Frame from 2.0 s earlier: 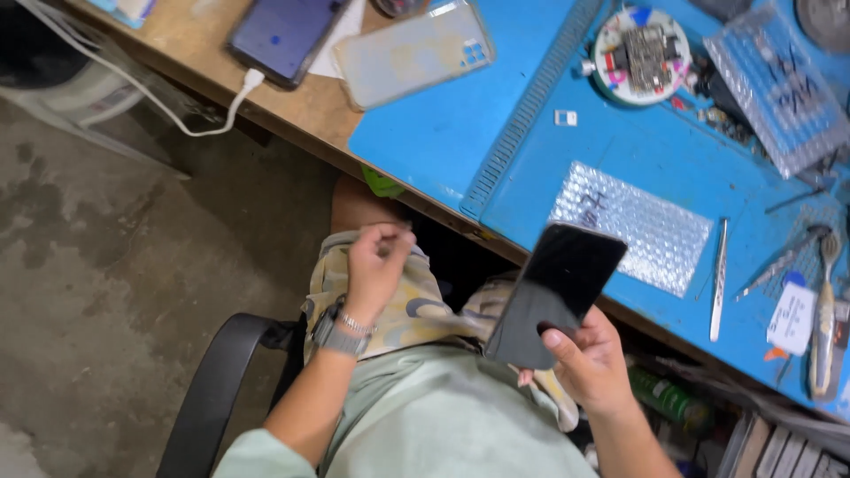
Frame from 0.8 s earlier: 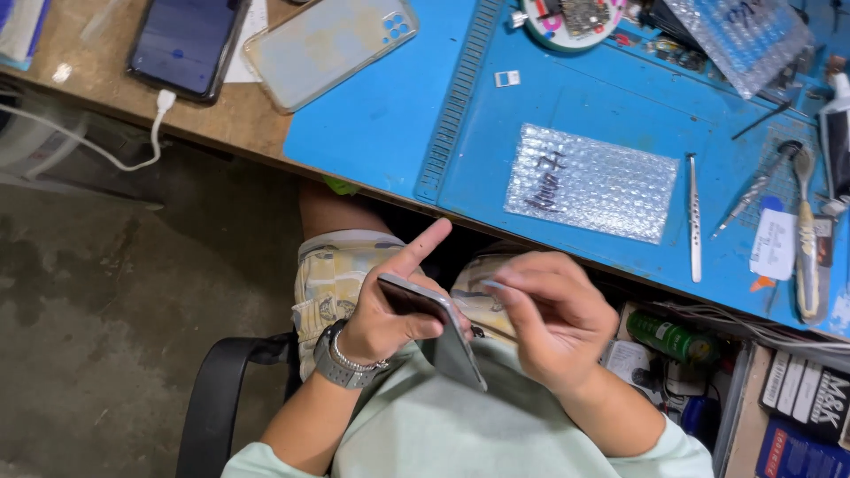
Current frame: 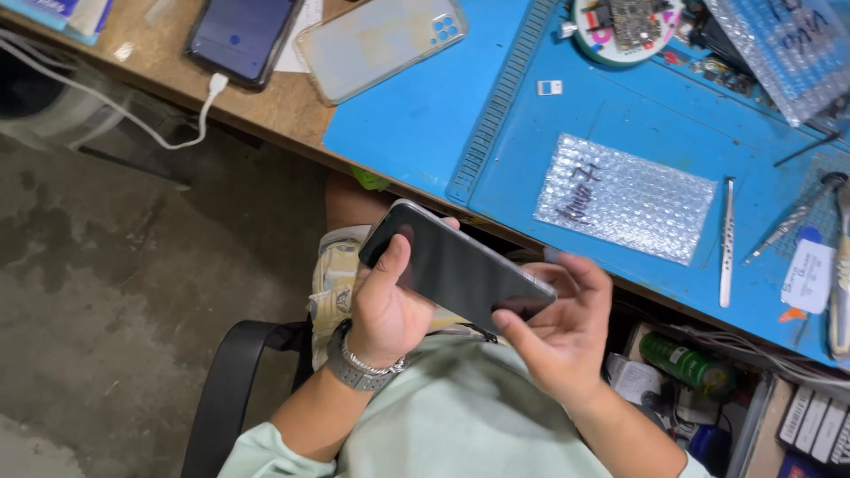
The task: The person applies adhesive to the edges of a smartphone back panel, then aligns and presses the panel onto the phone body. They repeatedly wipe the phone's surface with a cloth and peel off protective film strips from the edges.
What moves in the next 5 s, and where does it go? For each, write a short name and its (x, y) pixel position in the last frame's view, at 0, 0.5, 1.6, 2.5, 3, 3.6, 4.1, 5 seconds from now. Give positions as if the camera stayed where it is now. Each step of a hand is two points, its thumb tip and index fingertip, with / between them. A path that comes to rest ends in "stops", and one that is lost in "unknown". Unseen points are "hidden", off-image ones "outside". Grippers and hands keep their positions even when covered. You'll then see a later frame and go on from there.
smartphone with black screen and blue-pink back: (458, 270) (524, 262) (663, 294) (642, 279) (614, 280) (595, 280) (573, 306) (558, 231)
small white SIM tray: (550, 88) (550, 88) hidden (613, 215) (577, 215) (549, 229) hidden hidden
left hand: (401, 238)/(422, 220) (492, 307)/(515, 280) (548, 79)/(545, 100) (607, 229)/(633, 201) (575, 224)/(606, 202) (547, 247)/(584, 198) (521, 251)/(552, 215) (537, 281)/(542, 253)
right hand: (502, 314)/(563, 261) (630, 221)/(670, 154) (692, 325)/(721, 261) (665, 312)/(700, 242) (643, 312)/(684, 245) (624, 311)/(668, 243) (606, 324)/(627, 246) (703, 284)/(700, 269)

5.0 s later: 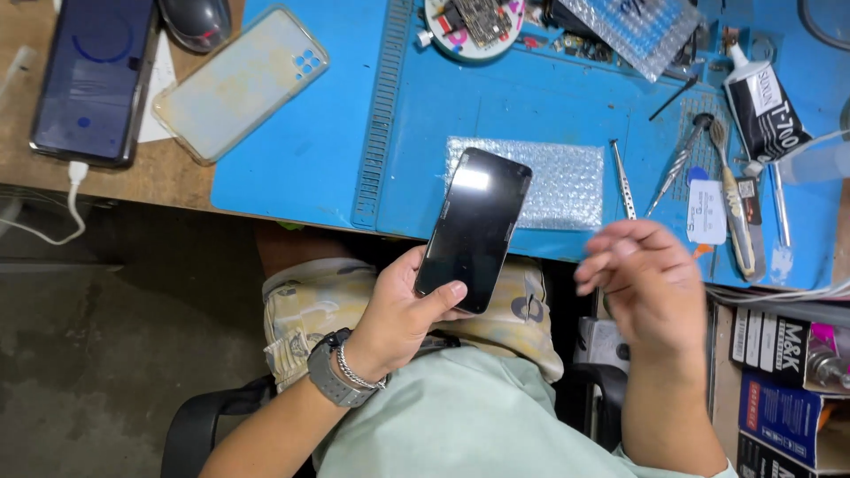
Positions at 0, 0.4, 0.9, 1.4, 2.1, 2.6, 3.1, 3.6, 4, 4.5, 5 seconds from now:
smartphone with black screen and blue-pink back: (473, 231) (482, 234) (483, 239) (484, 239) (482, 240) (487, 241) (482, 243) (464, 273) (447, 283) (383, 400) (400, 425)
left hand: (464, 285)/(465, 255) (479, 289)/(470, 272) (486, 298)/(479, 278) (491, 291)/(473, 274) (497, 295)/(476, 277) (513, 313)/(487, 279) (490, 286)/(479, 278) (490, 333)/(487, 319) (478, 348)/(481, 314) (478, 394)/(464, 364) (463, 394)/(476, 412)
right hand: (614, 248)/(609, 234) (513, 302)/(509, 301) (508, 308)/(510, 314) (503, 309)/(506, 314) (503, 309)/(505, 313) (504, 312)/(506, 315) (496, 305)/(504, 311) (511, 337)/(509, 339) (497, 344)/(501, 350) (525, 384)/(526, 363) (523, 397)/(503, 387)

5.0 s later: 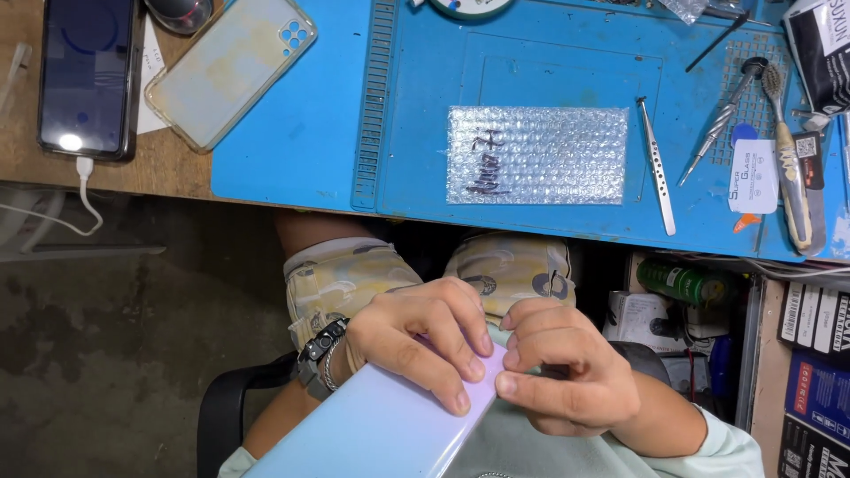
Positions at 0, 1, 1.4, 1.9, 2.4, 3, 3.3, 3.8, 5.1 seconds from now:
smartphone with black screen and blue-pink back: (379, 425) (545, 180) (581, 110) (573, 115) (568, 114) (544, 121) (553, 123) (539, 194) (450, 325)
left hand: (443, 394)/(463, 409) (312, 240)/(317, 236) (299, 195)/(292, 179) (300, 204)/(303, 195) (308, 205)/(308, 200) (310, 206)/(306, 208) (316, 200)/(311, 209) (361, 272)/(369, 259) (454, 342)/(453, 259)
right hand: (523, 390)/(500, 380) (525, 276)/(526, 216) (556, 201)/(581, 125) (549, 207)/(569, 131) (555, 205)/(569, 131) (527, 219)/(527, 202) (544, 217)/(545, 166) (550, 268)/(551, 243) (457, 276)/(464, 267)

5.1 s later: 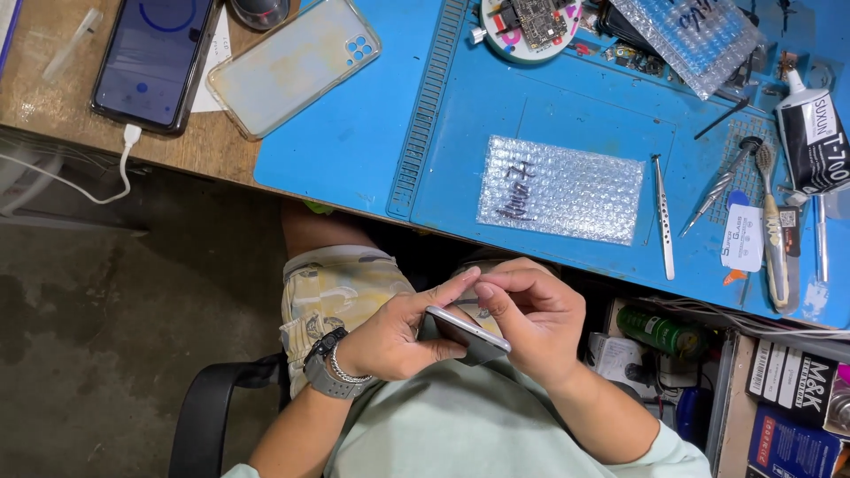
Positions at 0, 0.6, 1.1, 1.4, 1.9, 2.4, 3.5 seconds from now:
smartphone with black screen and blue-pink back: (465, 335) (442, 343) (436, 328) (437, 327) (436, 327) (437, 335) (437, 367)
left hand: (465, 351)/(476, 272) (458, 330)/(442, 318) (467, 317)/(451, 294) (470, 316)/(449, 293) (469, 315)/(448, 293) (471, 316)/(450, 295) (439, 358)/(442, 331)
right hand: (478, 288)/(485, 281) (511, 325)/(509, 326) (494, 324)/(498, 322) (492, 322)/(495, 320) (488, 320)/(490, 318) (483, 324)/(485, 321) (452, 357)/(454, 363)

